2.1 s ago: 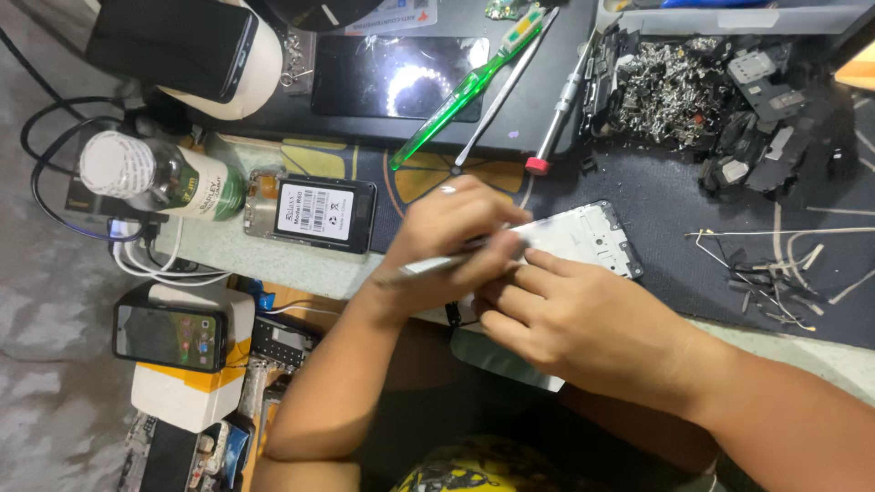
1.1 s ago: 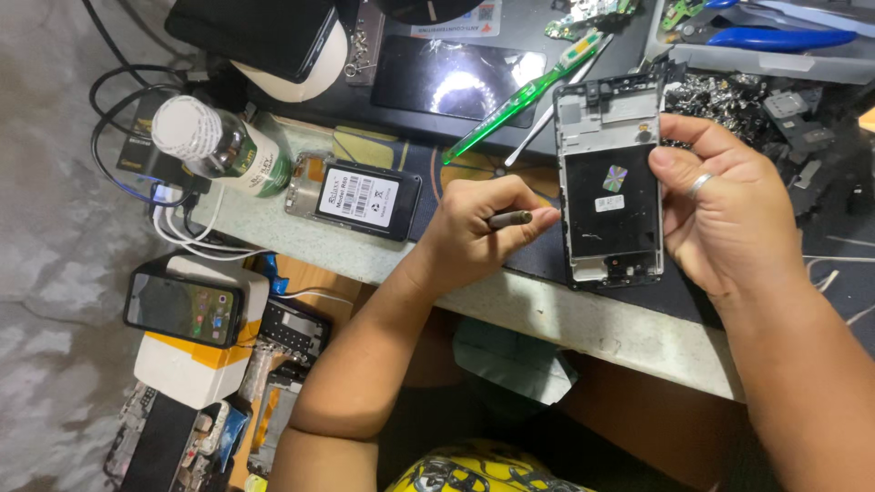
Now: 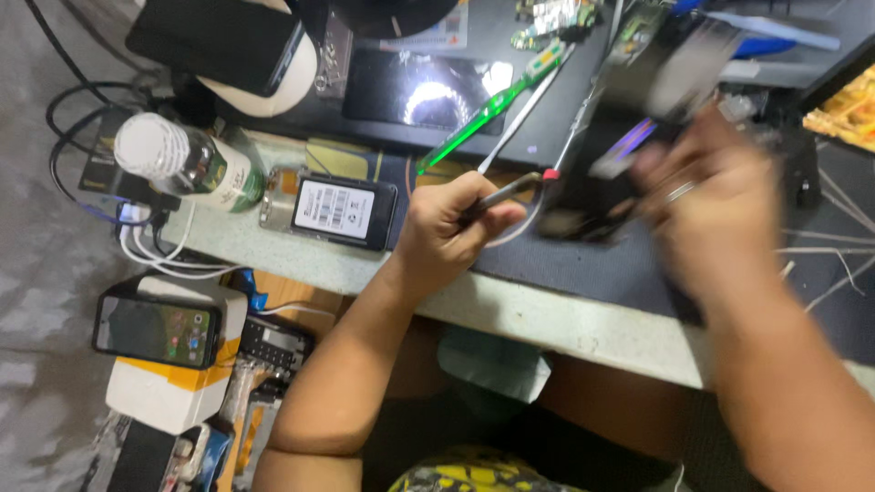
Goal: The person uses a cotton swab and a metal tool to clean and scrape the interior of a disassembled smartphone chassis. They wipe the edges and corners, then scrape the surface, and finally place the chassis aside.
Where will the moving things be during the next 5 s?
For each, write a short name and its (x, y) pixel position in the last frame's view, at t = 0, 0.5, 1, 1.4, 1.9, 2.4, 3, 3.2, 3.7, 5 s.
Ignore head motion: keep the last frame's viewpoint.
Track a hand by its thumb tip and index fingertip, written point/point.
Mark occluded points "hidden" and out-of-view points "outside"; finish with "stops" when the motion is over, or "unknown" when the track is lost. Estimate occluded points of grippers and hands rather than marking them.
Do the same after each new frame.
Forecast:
metal craft knife: (488, 202) (511, 232) (517, 236) (488, 243) (365, 237) (374, 217) (400, 276) (402, 269) (411, 275) (459, 292)
left hand: (514, 216)/(501, 219) (520, 231)/(503, 229) (521, 233)/(500, 231) (512, 238)/(486, 228) (375, 242)/(399, 198) (391, 207)/(412, 194) (432, 242)/(429, 239) (435, 239)/(433, 238) (441, 247)/(438, 244) (469, 323)/(474, 289)
right hand: (658, 171)/(669, 175) (693, 185)/(710, 171) (635, 212)/(647, 179) (624, 248)/(638, 195) (516, 355)/(557, 241) (428, 345)/(436, 236) (480, 347)/(485, 242) (542, 288)/(578, 212) (479, 303)/(471, 238) (599, 293)/(601, 276)

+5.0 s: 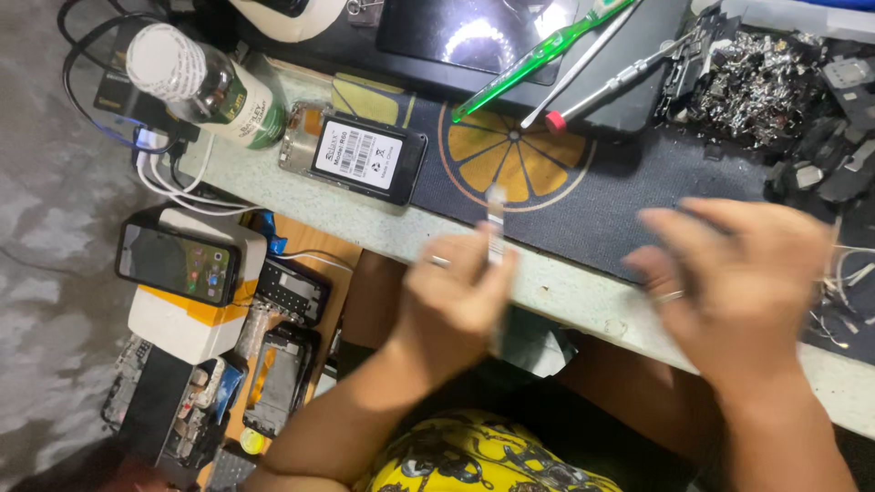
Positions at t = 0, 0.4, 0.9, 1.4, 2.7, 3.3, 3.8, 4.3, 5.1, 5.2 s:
metal craft knife: (495, 253) (488, 264) (490, 264) (502, 260) (498, 259) (514, 271) (533, 283) (377, 173) (266, 226) (252, 238)
backless phone with white battery label: (353, 153) (353, 153) (353, 153) (353, 153) (353, 153) (353, 153) (353, 153) (340, 146) (323, 166) (408, 193)
left hand: (502, 289)/(513, 252) (498, 288)/(509, 254) (500, 272)/(505, 249) (514, 281)/(522, 250) (507, 262)/(511, 253) (518, 275)/(524, 266) (519, 315)/(541, 286) (416, 198)/(395, 182) (319, 205)/(299, 202) (323, 215)/(296, 208)
right hand: (655, 271)/(662, 253) (615, 264)/(648, 209) (607, 269)/(648, 205) (594, 288)/(625, 221) (578, 303)/(627, 207) (589, 295)/(638, 206) (573, 302)/(612, 215) (557, 212)/(606, 235) (544, 234)/(555, 216) (563, 224)/(573, 191)

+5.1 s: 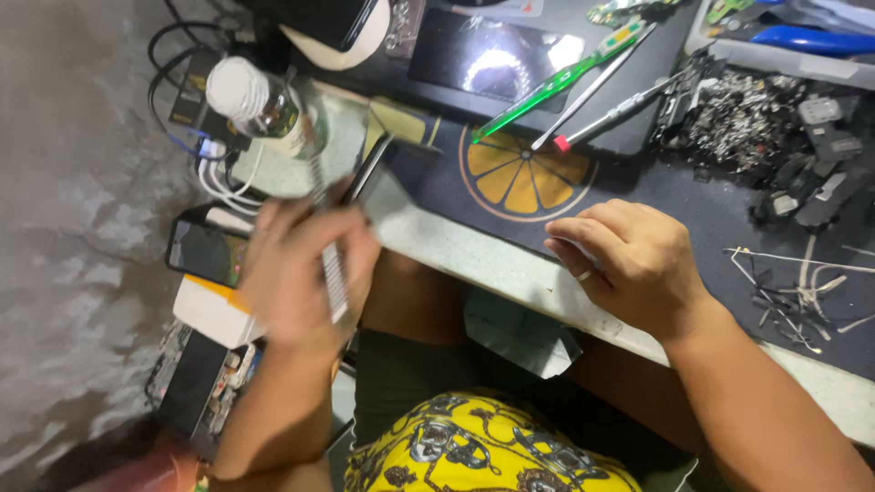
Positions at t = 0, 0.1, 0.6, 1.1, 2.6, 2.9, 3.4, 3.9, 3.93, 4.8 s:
metal craft knife: (324, 225) (314, 235) (446, 213) (453, 208) (471, 181) (480, 188) (473, 208) (481, 205) (483, 205) (491, 241)
backless phone with white battery label: (366, 178) (435, 202) (557, 235) (570, 238) (559, 225) (561, 225) (558, 222) (563, 231) (562, 231) (565, 246)
left hand: (365, 210)/(352, 207) (368, 218)/(349, 212) (469, 223)/(462, 209) (480, 223)/(471, 205) (486, 208)/(480, 195) (487, 211)/(492, 197) (495, 221)/(489, 201) (501, 214)/(492, 195) (502, 215)/(494, 196) (519, 256)/(515, 238)
right hand: (550, 241)/(559, 226) (566, 233)/(574, 205) (603, 205)/(598, 200) (621, 203)/(615, 193) (647, 197)/(654, 180) (662, 181)/(670, 167) (638, 200)/(637, 176) (619, 222)/(621, 204) (620, 224)/(623, 206) (579, 284)/(618, 234)

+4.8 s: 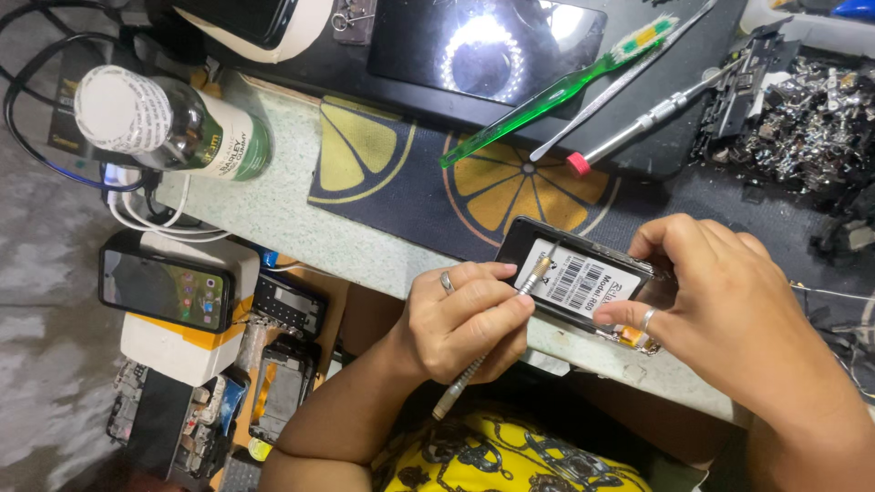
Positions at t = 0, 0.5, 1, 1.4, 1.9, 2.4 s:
metal craft knife: (499, 328) (490, 325) (433, 210) (455, 198) (432, 193) (406, 187)
backless phone with white battery label: (585, 286) (587, 293) (613, 296) (618, 299) (620, 302) (613, 288)
silver screwdriver with red cap: (654, 113) (654, 113) (654, 113) (654, 113) (682, 97) (658, 105)
left hand: (529, 310)/(526, 297) (524, 305)/(519, 287) (426, 214)/(435, 185) (446, 206)/(455, 173) (634, 151)/(623, 143) (606, 156)/(606, 146)
right hand: (599, 318)/(646, 256) (616, 286)/(644, 258) (657, 266)/(672, 257) (654, 271)/(672, 261) (646, 272)/(670, 263) (651, 264)/(672, 254)

